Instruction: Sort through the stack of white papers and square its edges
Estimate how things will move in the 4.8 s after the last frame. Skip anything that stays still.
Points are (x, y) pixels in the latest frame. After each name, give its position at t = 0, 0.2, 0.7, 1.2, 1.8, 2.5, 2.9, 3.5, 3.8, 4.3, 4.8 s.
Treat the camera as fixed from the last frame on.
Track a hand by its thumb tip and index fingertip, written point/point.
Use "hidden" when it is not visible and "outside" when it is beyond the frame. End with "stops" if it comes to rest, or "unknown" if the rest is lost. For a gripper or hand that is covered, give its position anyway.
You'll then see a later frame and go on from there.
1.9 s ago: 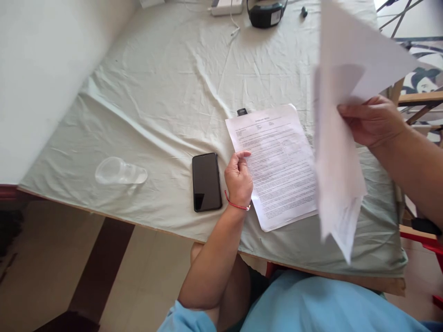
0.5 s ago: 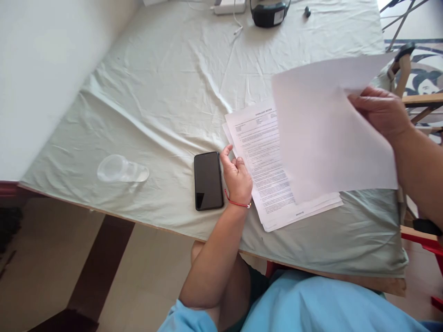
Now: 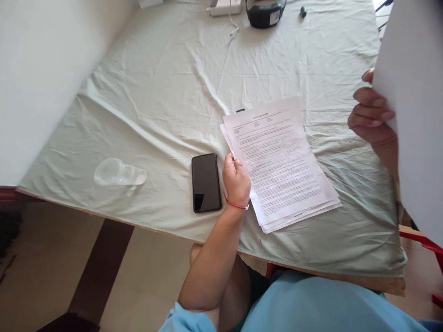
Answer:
stack of white printed papers: (279, 166) (279, 166) (266, 170) (277, 168) (266, 169) (279, 164) (277, 164) (269, 182) (269, 181) (268, 181) (266, 183)
white sheets with blank top page: (414, 111) (380, 121) (324, 139) (296, 159) (304, 153) (337, 128) (364, 108) (304, 166) (307, 167) (304, 153) (304, 160)
left hand: (237, 158)/(239, 149) (238, 156)/(241, 152) (248, 158)/(240, 155) (253, 157)/(236, 152) (242, 153)/(244, 156) (240, 155)/(243, 156) (242, 155)/(241, 155) (255, 156)/(231, 153) (247, 153)/(227, 146) (250, 153)/(248, 155) (254, 154)/(243, 158)

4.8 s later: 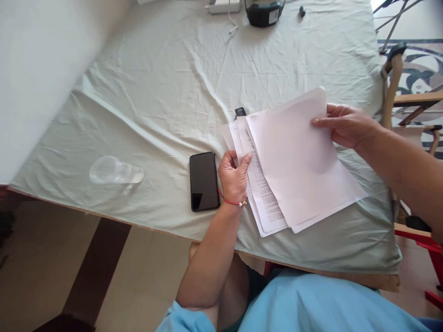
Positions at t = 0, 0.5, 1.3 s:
white sheets with blank top page: (302, 159) (304, 164) (318, 135)
left hand: (253, 153)/(242, 157) (239, 150)/(238, 156) (243, 151)/(228, 141)
right hand: (310, 124)/(308, 113) (307, 128)/(307, 116) (335, 108)/(335, 93)

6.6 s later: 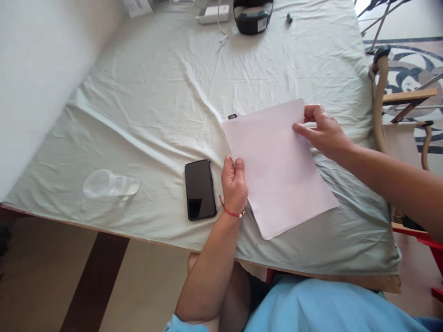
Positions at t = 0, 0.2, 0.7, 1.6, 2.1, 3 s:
stack of white printed papers: (279, 168) (281, 167) (290, 184) (302, 212) (302, 207) (291, 191)
left hand: (241, 157)/(241, 158) (245, 156)/(243, 154) (259, 159)/(261, 159) (275, 166)/(273, 183) (269, 159)/(272, 166) (250, 158)/(249, 160)
right hand: (291, 127)/(297, 116) (298, 124)/(293, 122) (294, 134)/(296, 114) (285, 149)/(272, 151) (273, 146)/(277, 155) (255, 136)/(238, 139)

